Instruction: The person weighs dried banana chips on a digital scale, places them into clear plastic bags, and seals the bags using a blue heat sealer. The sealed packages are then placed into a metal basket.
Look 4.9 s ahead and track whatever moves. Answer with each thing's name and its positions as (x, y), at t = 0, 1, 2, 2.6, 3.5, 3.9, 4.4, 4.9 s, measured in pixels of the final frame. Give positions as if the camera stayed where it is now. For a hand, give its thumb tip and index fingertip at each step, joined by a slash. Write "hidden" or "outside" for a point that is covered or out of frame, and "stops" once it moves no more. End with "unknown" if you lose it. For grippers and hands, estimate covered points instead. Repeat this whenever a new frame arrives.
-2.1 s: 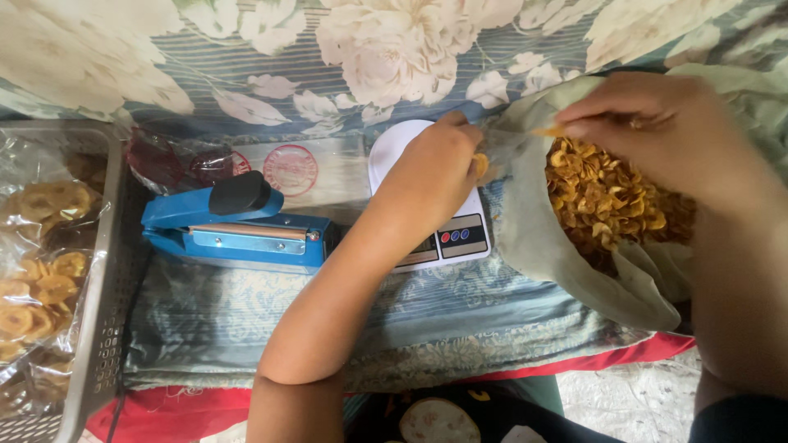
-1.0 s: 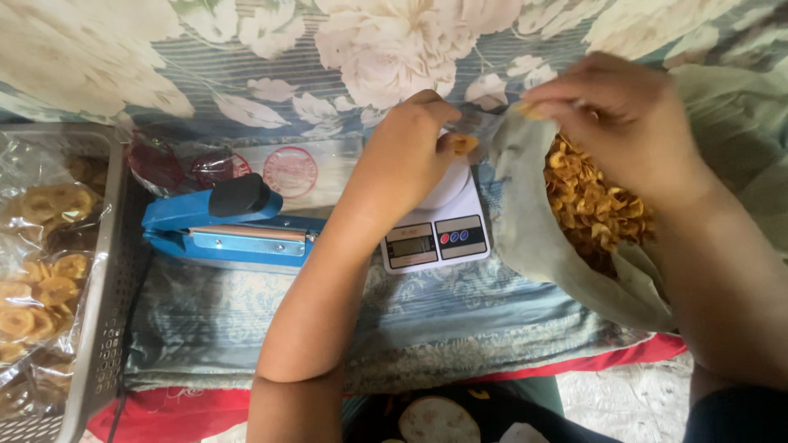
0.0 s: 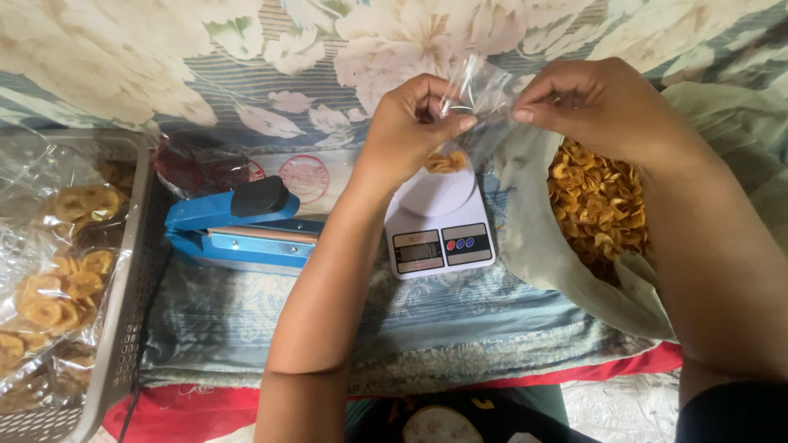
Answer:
clear plastic bag: (468, 123) (470, 149) (470, 146) (459, 151) (461, 151) (462, 143) (466, 144) (470, 143)
left hand: (470, 122)/(461, 99) (461, 121)/(454, 117) (457, 134)/(464, 117) (450, 127)/(456, 112) (447, 130)/(454, 113) (443, 129)/(452, 111) (445, 130)/(454, 112) (447, 133)/(457, 116)
right hand: (524, 114)/(523, 111) (499, 134)/(491, 120) (592, 122)/(598, 115) (567, 139)/(573, 128) (530, 105)/(523, 90) (605, 169)/(596, 150) (606, 163)/(606, 152) (545, 112)/(541, 97)

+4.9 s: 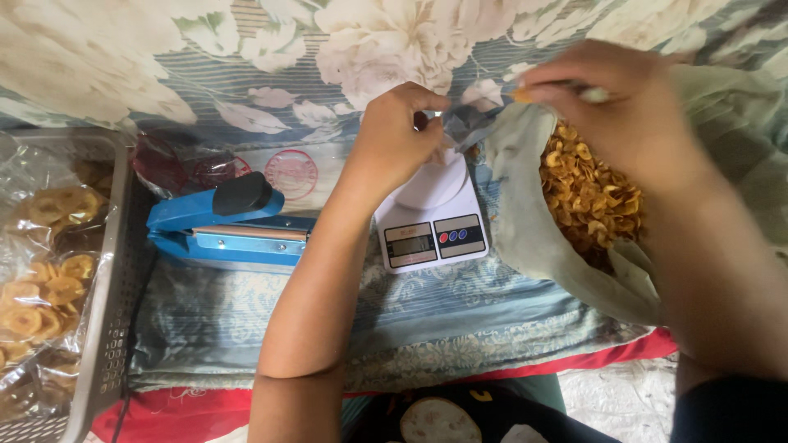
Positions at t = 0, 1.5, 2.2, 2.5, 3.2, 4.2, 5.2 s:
right hand: (535, 99)/(530, 83) (567, 80)/(571, 68) (534, 99)/(529, 83) (506, 98)/(501, 81) (616, 154)/(612, 147) (571, 99)/(577, 86) (594, 129)/(588, 110)

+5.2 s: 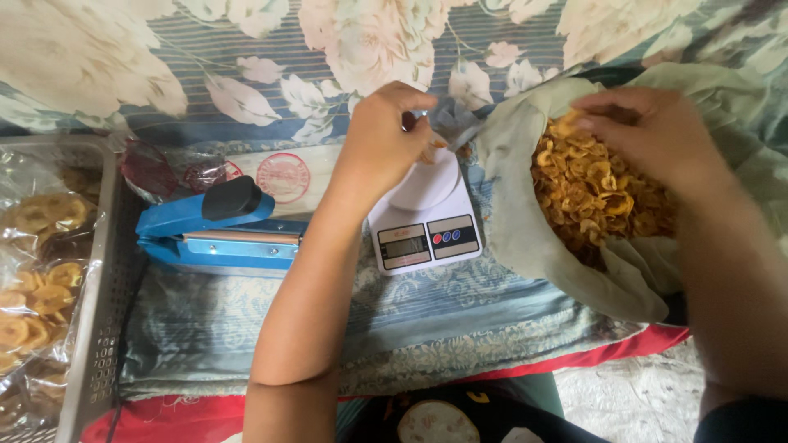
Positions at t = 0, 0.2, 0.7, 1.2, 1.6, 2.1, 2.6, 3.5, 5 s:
banana chip: (569, 123) (486, 105) hidden hidden hidden hidden hidden hidden hidden
right hand: (583, 126)/(576, 107) (500, 116)/(497, 88) (590, 152)/(602, 135) (608, 155)/(610, 141) (585, 168)/(592, 152) (580, 102)/(592, 77) (535, 100)/(544, 78) (558, 100)/(560, 90) (548, 124)/(547, 87)

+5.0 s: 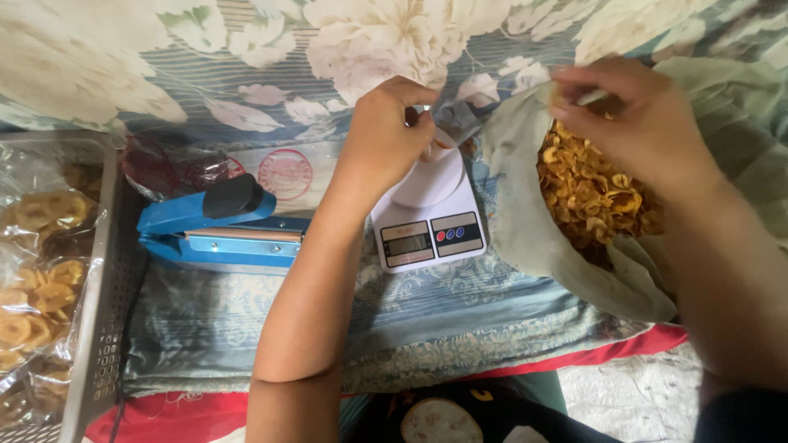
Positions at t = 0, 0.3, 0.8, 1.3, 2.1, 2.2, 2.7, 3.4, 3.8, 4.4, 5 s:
right hand: (556, 122)/(555, 84) (474, 119)/(453, 78) (606, 165)/(613, 153) (542, 82)/(555, 70) (618, 140)/(618, 132) (618, 116)/(620, 110) (533, 86)/(527, 73) (609, 116)/(607, 102) (501, 92)/(493, 74) (609, 211)/(630, 153) (615, 173)/(619, 154)

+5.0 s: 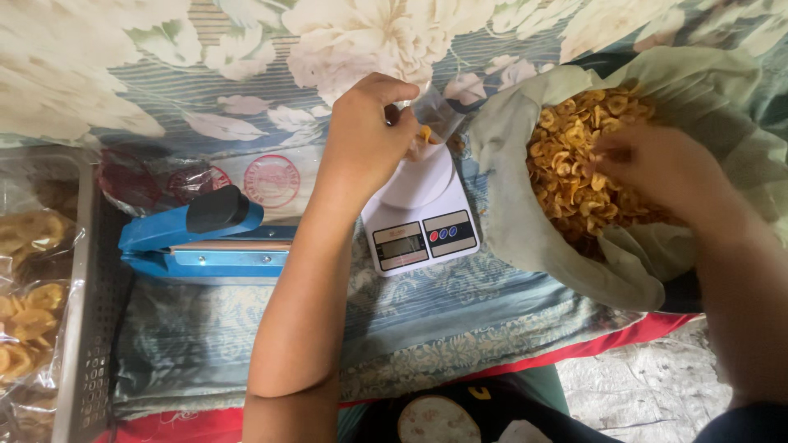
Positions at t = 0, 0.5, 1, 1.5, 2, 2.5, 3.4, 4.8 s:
right hand: (597, 165)/(601, 146) (605, 115)/(612, 87) (546, 92)/(545, 72) (582, 122)/(580, 117) (483, 99)/(478, 78) (568, 197)/(588, 140) (590, 148)/(587, 132) (590, 132)/(589, 124)

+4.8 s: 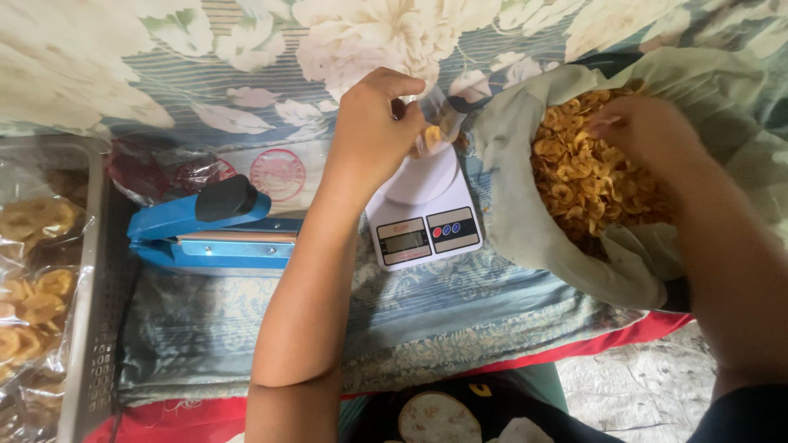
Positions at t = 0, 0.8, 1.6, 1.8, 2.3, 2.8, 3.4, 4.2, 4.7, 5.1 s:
clear plastic bag: (435, 126) (418, 132) (416, 159) (417, 158) (434, 183) (418, 166) (441, 168) (442, 143) (437, 149) (434, 153)
banana chip: hidden hidden hidden hidden hidden hidden hidden hidden (596, 135) (528, 120)
left hand: (414, 110)/(419, 86) (382, 104)/(400, 99) (403, 133)/(412, 126) (395, 123)/(408, 122) (426, 142)/(430, 136) (474, 215)/(490, 178) (435, 138)/(441, 143) (414, 124)/(434, 111) stops
right hand: (594, 130)/(594, 122) (455, 133)/(452, 128) (477, 182)/(452, 168) (496, 207)/(462, 199) (550, 204)/(535, 187) (603, 183)/(592, 164) (595, 163)/(577, 151) (611, 137)/(600, 118) (601, 141)/(598, 127) (543, 124)/(542, 110)

